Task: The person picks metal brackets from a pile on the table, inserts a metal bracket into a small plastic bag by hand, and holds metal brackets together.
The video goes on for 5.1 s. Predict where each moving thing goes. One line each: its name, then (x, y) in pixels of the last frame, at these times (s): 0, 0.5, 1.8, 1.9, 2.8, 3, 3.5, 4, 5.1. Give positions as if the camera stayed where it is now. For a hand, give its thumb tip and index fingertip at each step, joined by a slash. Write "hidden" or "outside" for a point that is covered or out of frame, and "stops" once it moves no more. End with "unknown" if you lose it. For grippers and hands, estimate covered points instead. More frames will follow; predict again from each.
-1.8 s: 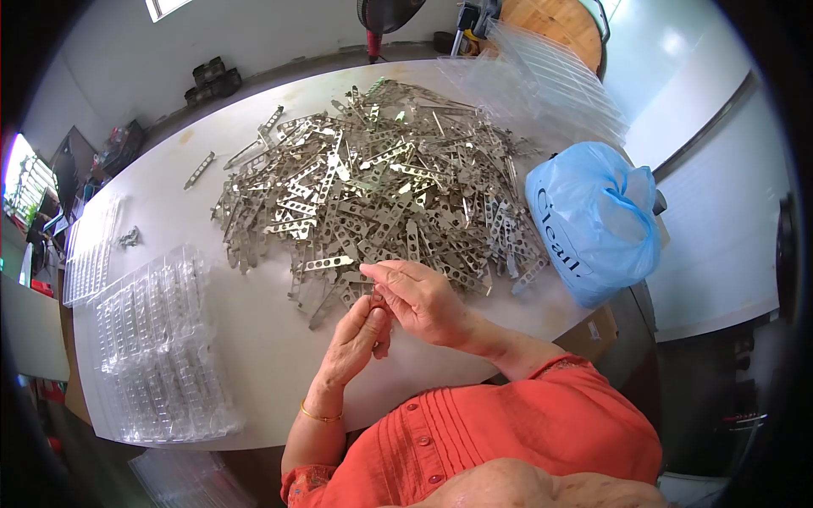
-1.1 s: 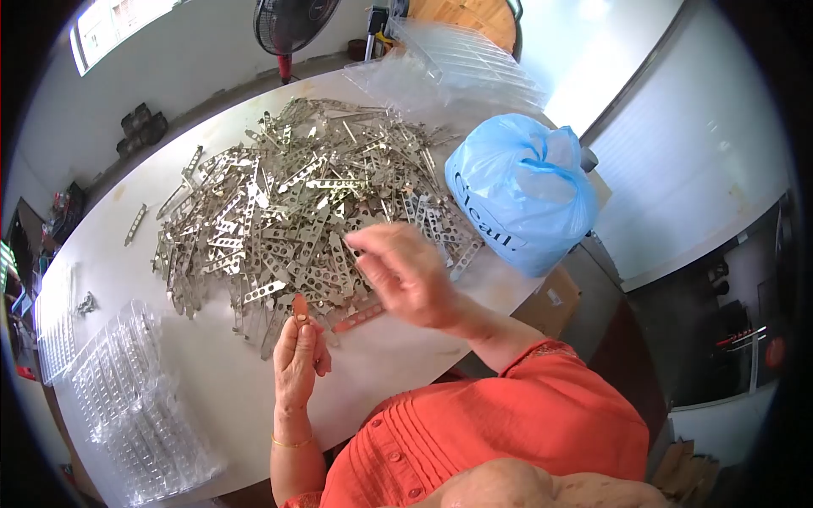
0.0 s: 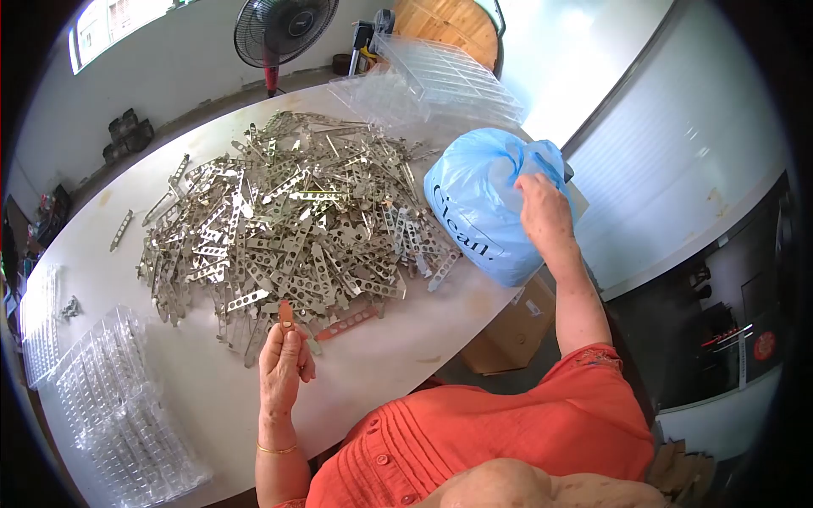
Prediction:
stack of perforated metal brackets: (287, 323) hidden (285, 323) (285, 324) (270, 333) (267, 330) (279, 328) (274, 325) (272, 324)
small clear plastic bag: hidden (514, 190) (516, 184) (522, 163) (322, 326) (307, 335) (307, 300) (320, 270) (304, 277)
right hand: (527, 192)/(524, 190) (527, 173)/(529, 171) (537, 163)/(543, 157) (501, 196)/(509, 187) (331, 369)/(322, 369) (334, 363)/(320, 354) (308, 287)/(299, 288) (317, 231)/(319, 235) (297, 286)/(299, 289)

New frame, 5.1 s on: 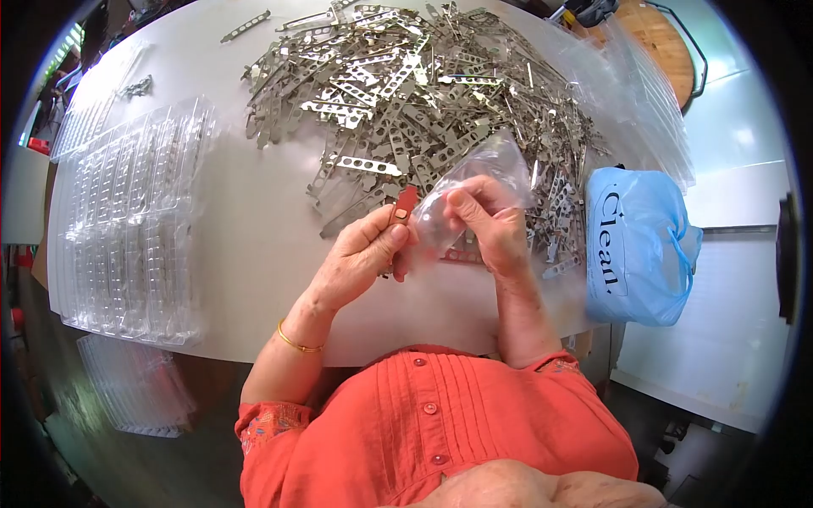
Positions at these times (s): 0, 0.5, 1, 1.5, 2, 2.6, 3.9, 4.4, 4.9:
stack of perforated metal brackets: (400, 216) (399, 217) (414, 230) (417, 234) (414, 243) (420, 239) (408, 227) (412, 234) (406, 231)
small clear plastic bag: (473, 190) (492, 179) (497, 178) (472, 189) (477, 207) (486, 220) (453, 179) (471, 177) (458, 183)
left hand: (409, 227)/(415, 243) (401, 222)/(411, 243) (415, 237)/(426, 251) (422, 247)/(431, 219) (421, 262)/(429, 222) (421, 244)/(432, 227) (404, 234)/(411, 238) (408, 234)/(422, 211) (404, 228)/(413, 198)
right hand: (458, 194)/(452, 197) (507, 172)/(497, 180) (509, 171)/(501, 181) (463, 196)/(459, 205) (431, 235)/(433, 226) (433, 260)/(434, 234) (465, 197)/(450, 205) (478, 190)/(464, 193) (464, 213)/(437, 197)

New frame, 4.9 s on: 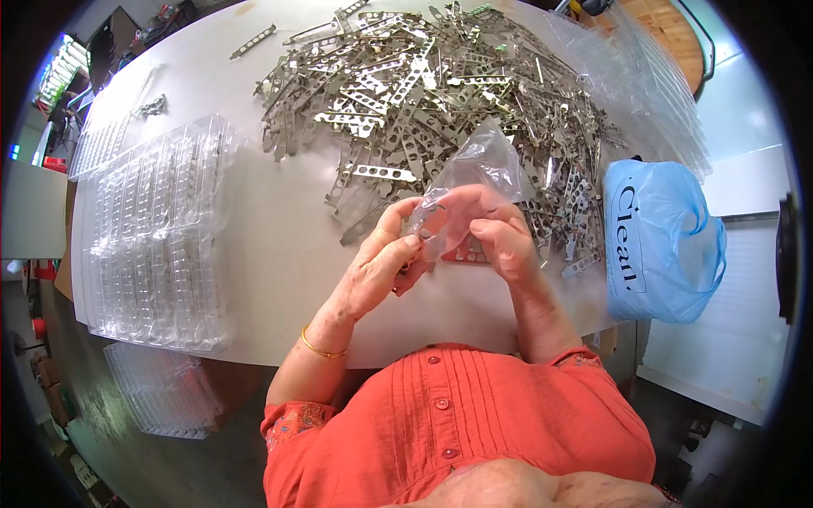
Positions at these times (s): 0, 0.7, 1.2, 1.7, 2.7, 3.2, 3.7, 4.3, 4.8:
stack of perforated metal brackets: (420, 236) (429, 235) (431, 238) (426, 229) (431, 227) (433, 232) (436, 230) stops
small clear plastic bag: (469, 187) (476, 206) (485, 220) (456, 208) (450, 212) (449, 223) (446, 228) (454, 233) (444, 224)
left hand: (418, 234)/(427, 204) (423, 242)/(432, 211) (425, 253)/(446, 227) (413, 238)/(419, 232) (412, 243)/(418, 242) (417, 248)/(418, 237) (417, 235)/(423, 241) (433, 238)/(440, 238) (428, 241)/(427, 250)
right hand: (476, 216)/(449, 202) (459, 234)/(449, 250) (446, 237)/(439, 231) (460, 242)/(436, 199) (459, 233)/(439, 195) (444, 245)/(417, 213) (444, 244)/(427, 203) (428, 261)/(412, 222) (444, 242)/(440, 230)

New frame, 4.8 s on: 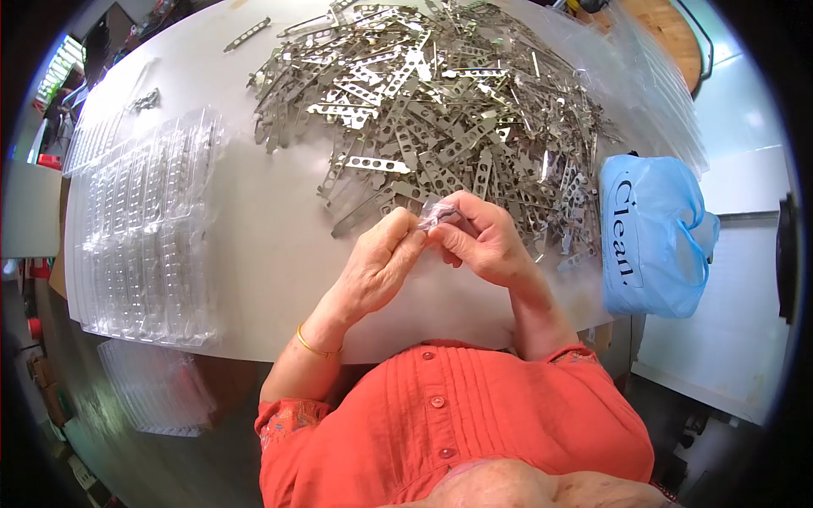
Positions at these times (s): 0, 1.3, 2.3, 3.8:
stack of perforated metal brackets: (436, 218) (433, 205) (451, 191) (437, 204)
small clear plastic bag: (438, 216) (435, 206) (446, 194) (432, 210)
left hand: (422, 233)/(420, 242) (388, 214)/(390, 221) (400, 217)/(389, 214) (376, 201)/(377, 192)
right hand: (438, 234)/(434, 222) (481, 181)/(466, 188) (487, 201)/(485, 189) (482, 191)/(474, 194)

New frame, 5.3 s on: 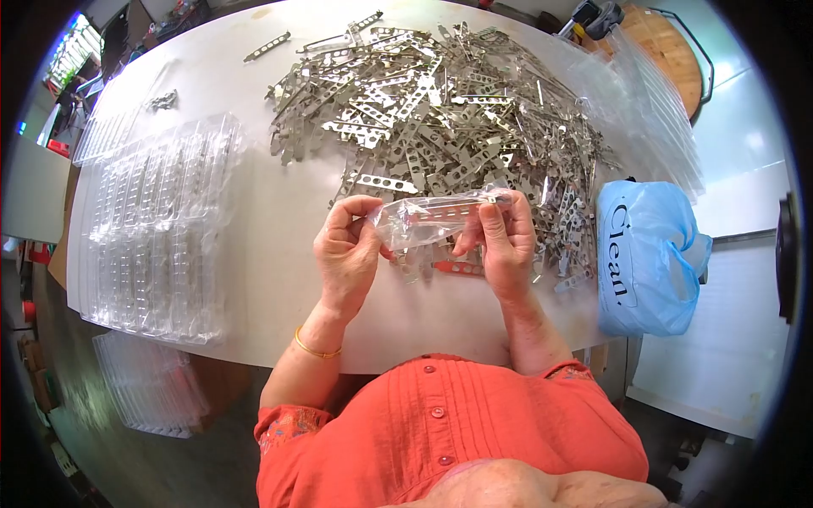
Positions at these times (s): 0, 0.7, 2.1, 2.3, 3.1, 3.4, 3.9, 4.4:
stack of perforated metal brackets: (442, 211) (436, 220) (345, 255) (79, 264) (84, 255) (92, 261) hidden hidden
small clear plastic bag: (436, 217) (431, 224) (342, 250) (79, 264) (84, 255) (92, 261) hidden hidden
left hand: (380, 217)/(381, 202) (385, 227)/(386, 213) (308, 296)/(306, 290) (87, 292)/(84, 287) (83, 276)/(84, 275) (87, 279)/(89, 277) (67, 261)/(66, 262) unknown
right hand: (490, 208)/(485, 204) (485, 210)/(481, 203) (402, 313)/(392, 288) (370, 368)/(361, 360) (354, 359)/(348, 355) (353, 356)/(347, 351) (407, 342)/(406, 339) unknown

